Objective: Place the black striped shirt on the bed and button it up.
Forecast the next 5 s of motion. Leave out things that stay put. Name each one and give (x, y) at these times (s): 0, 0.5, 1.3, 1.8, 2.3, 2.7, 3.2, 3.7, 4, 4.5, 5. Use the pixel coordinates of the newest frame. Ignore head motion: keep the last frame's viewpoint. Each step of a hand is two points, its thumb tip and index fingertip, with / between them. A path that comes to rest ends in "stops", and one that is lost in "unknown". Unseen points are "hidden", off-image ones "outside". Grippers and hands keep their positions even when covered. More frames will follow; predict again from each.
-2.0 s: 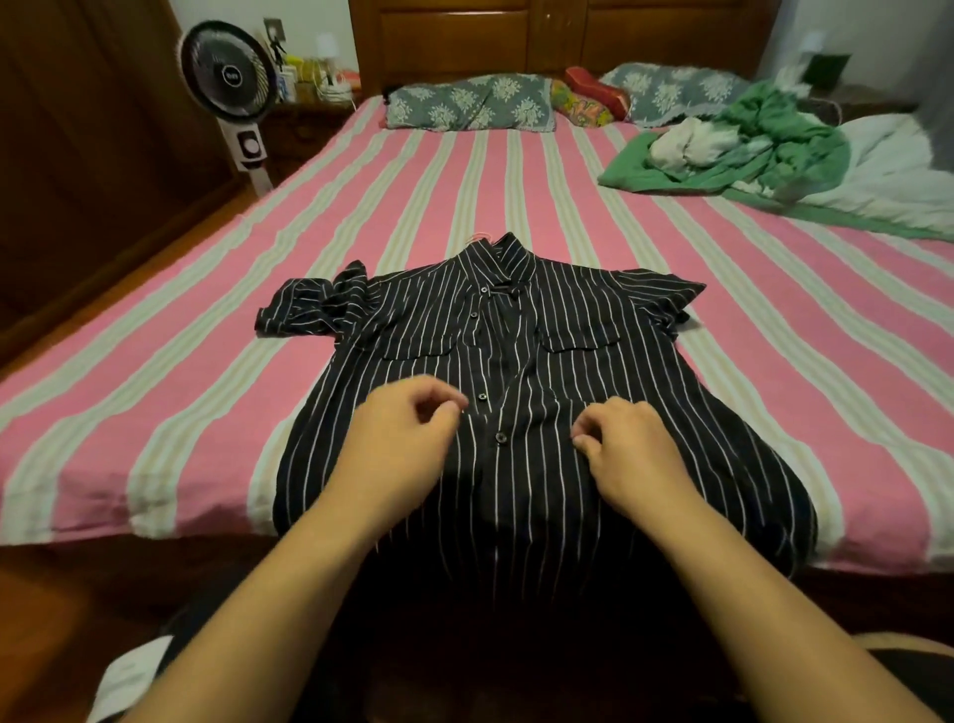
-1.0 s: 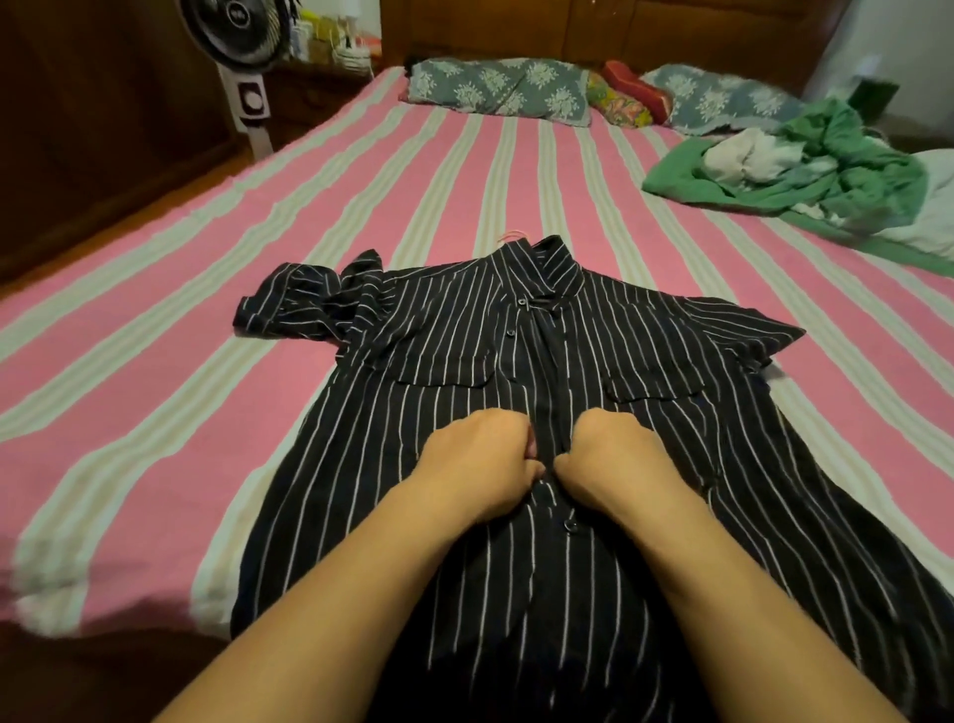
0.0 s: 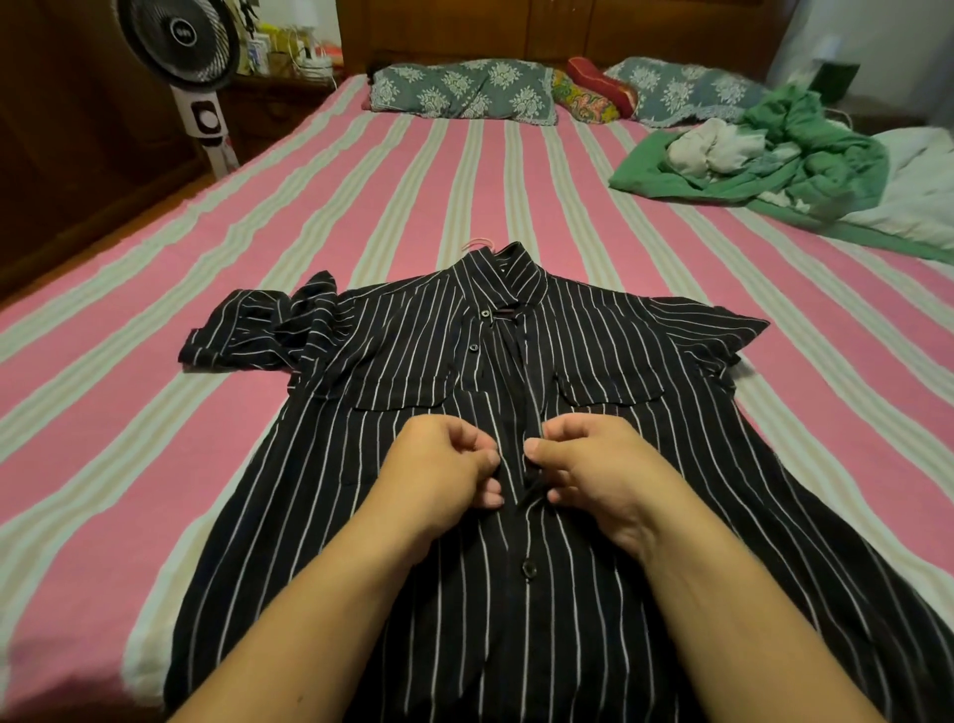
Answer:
black striped shirt on a pink hanger: (514, 470) (511, 477) (514, 477) (513, 480) (512, 480) (511, 482) (511, 483) (514, 483) (512, 478) (502, 428) (501, 431)
left hand: (486, 456)/(492, 458) (491, 470)/(501, 463) (489, 463)/(502, 466) (503, 457)/(492, 457) (485, 465)/(481, 459) (478, 469)/(476, 453) (483, 455)/(484, 454) (494, 462)/(484, 465) (484, 446)/(477, 458) (502, 277)/(524, 255) (484, 289)/(478, 274)
right hand: (520, 450)/(527, 444) (517, 467)/(514, 447) (529, 493)/(490, 469) (538, 467)/(506, 465) (540, 453)/(525, 450) (497, 466)/(505, 470) (494, 464)/(505, 465) (517, 477)/(510, 484) (538, 406)/(559, 437) (522, 291)/(506, 260) (530, 286)/(531, 267)

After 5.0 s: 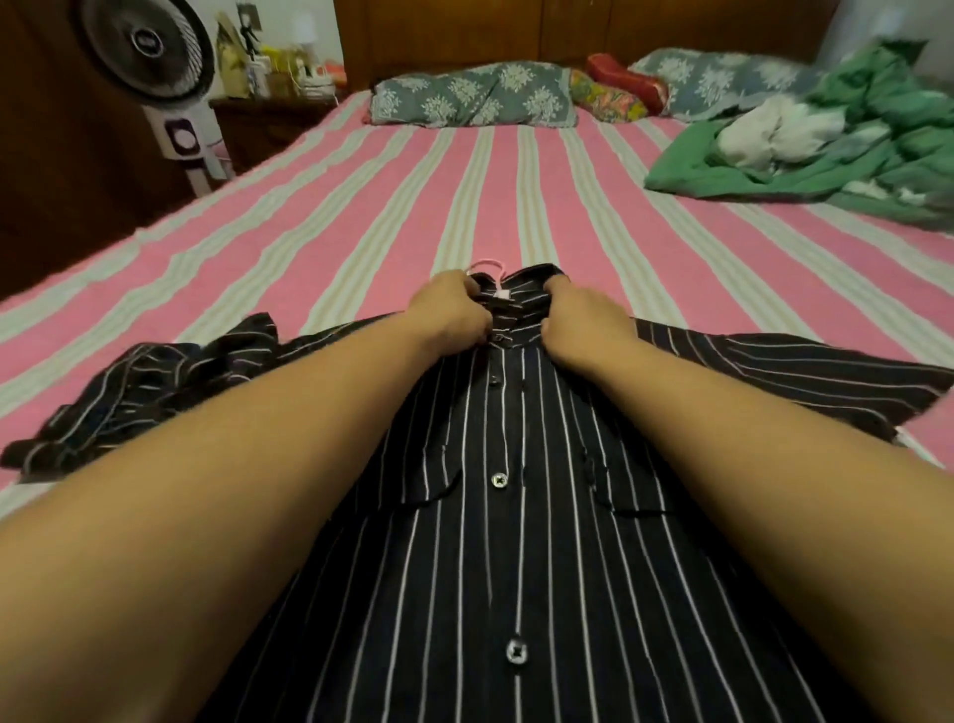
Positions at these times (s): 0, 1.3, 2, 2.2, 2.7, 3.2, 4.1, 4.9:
black striped shirt on a pink hanger: (514, 529) (518, 556) (514, 571) (515, 573) (516, 576) (515, 584) (514, 587) (515, 572)
left hand: (485, 329)/(478, 306) (504, 492)/(493, 499) (483, 502)/(492, 509) (488, 504)/(495, 507) (486, 499)/(495, 501) (503, 514)/(494, 498) (468, 506)/(471, 470) (513, 480)/(490, 497)
right hand: (549, 320)/(551, 294) (525, 498)/(523, 506) (511, 512)/(522, 490) (510, 515)/(521, 490) (557, 539)/(510, 516) (562, 533)/(501, 524) (514, 503)/(502, 499) (619, 329)/(594, 322)

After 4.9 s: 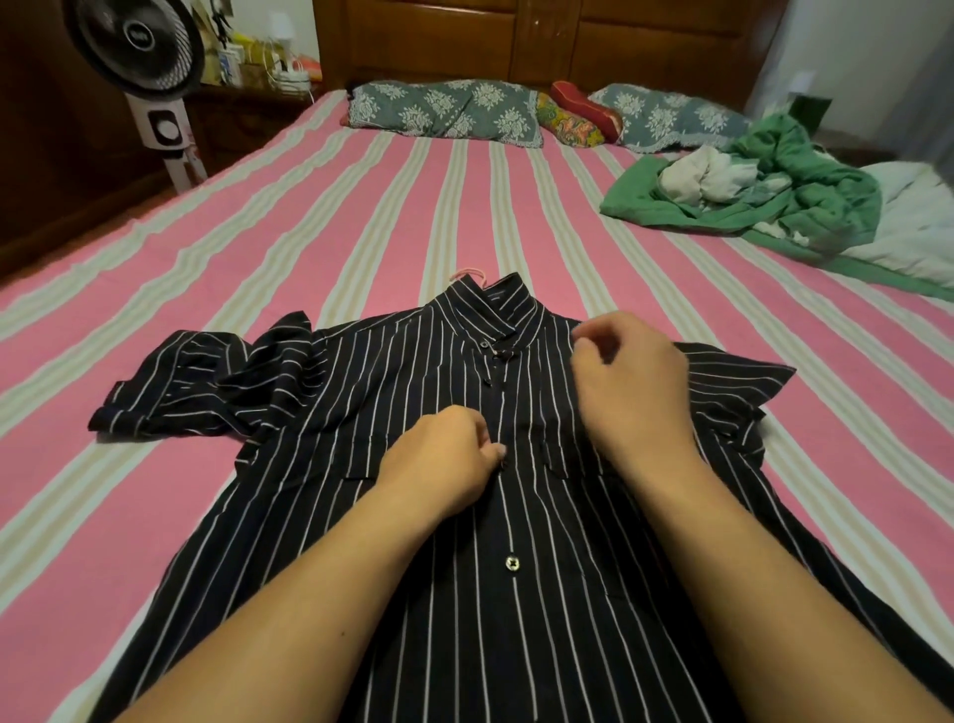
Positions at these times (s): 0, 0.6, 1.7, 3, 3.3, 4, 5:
black striped shirt on a pink hanger: (504, 507) (496, 492) (499, 486) (500, 486) (499, 486) (502, 486) (493, 437)
left hand: (503, 442)/(486, 454) (465, 413)/(479, 395) (480, 385)/(494, 383) (484, 382)/(465, 368) (482, 382)/(467, 371) (480, 365)/(467, 362) (496, 346)/(491, 347)
right hand: (584, 334)/(567, 329) (509, 383)/(510, 389) (502, 391)/(502, 381) (491, 383)/(491, 380) (495, 380)/(490, 381) (483, 358)/(505, 353) (513, 341)/(510, 338)

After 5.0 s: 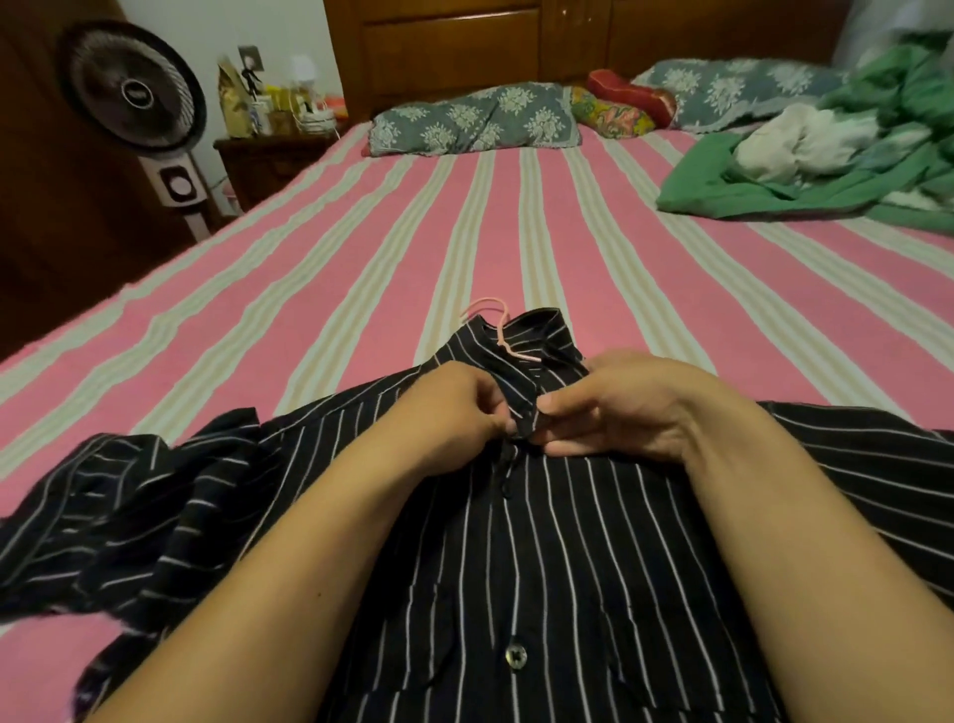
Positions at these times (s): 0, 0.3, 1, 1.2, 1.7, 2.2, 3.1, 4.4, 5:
left hand: (515, 424)/(506, 426) (498, 414)/(498, 411) (502, 413)/(496, 412) (497, 414)/(492, 412) (501, 414)/(495, 414) (495, 415)/(495, 407) (501, 408)/(484, 415) (505, 423)/(513, 417) (496, 423)/(506, 429)
right hand: (537, 418)/(532, 413) (532, 422)/(527, 409) (521, 428)/(512, 410) (521, 423)/(510, 408) (527, 433)/(512, 417) (520, 437)/(515, 417) (499, 407)/(495, 400) (546, 427)/(530, 408) (489, 398)/(518, 406)

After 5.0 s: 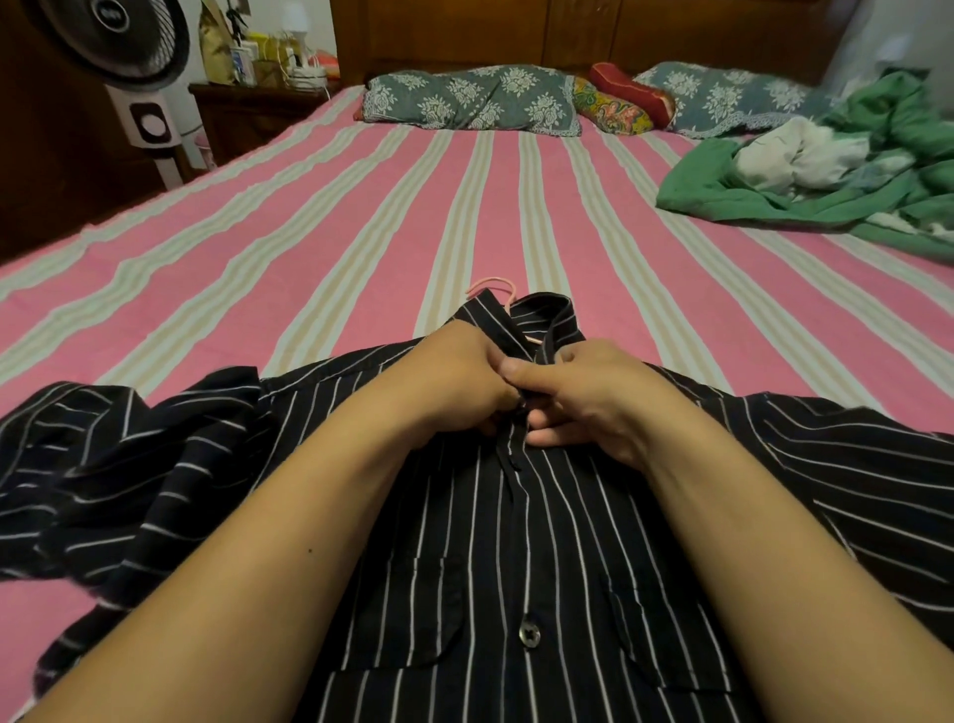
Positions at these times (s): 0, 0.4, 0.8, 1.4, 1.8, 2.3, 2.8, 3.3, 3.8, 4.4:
left hand: (504, 400)/(515, 407) (497, 402)/(506, 395) (504, 403)/(506, 392) (506, 398)/(505, 391) (526, 410)/(512, 392) (499, 396)/(511, 394) (486, 405)/(529, 413) (515, 399)/(518, 402) (503, 385)/(510, 379) (507, 397)/(511, 394)
right hand: (499, 374)/(528, 384) (536, 419)/(524, 376) (524, 416)/(521, 370) (542, 423)/(517, 383) (528, 404)/(526, 379) (550, 407)/(538, 383) (501, 347)/(533, 386) (542, 407)/(552, 382) (543, 389)/(525, 360) (505, 379)/(528, 364)

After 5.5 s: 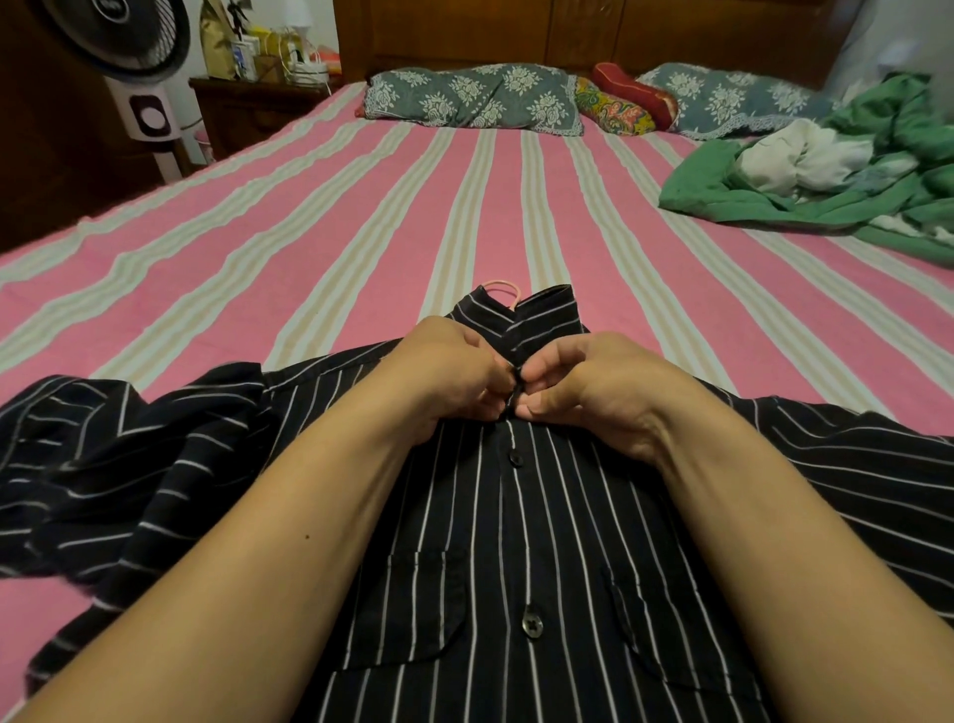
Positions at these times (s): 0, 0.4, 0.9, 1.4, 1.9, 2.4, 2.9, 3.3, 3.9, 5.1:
black striped shirt on a pink hanger: (523, 552) (522, 551) (520, 552) (522, 552) (519, 550) (520, 552) (520, 550) (517, 542) hidden outside
left hand: (501, 391)/(505, 383) (526, 417)/(521, 395) (520, 405)/(507, 397) (513, 387)/(499, 406) (501, 396)/(495, 405) (500, 397)/(503, 398) (489, 369)/(485, 370) (446, 321)/(432, 323) unknown
right hand: (535, 420)/(527, 384) (570, 407)/(531, 372) (569, 390)/(535, 383) (516, 406)/(528, 392) (512, 403)/(528, 388) (515, 404)/(525, 407) (509, 391)/(522, 393) (591, 347)/(594, 348) outside outside

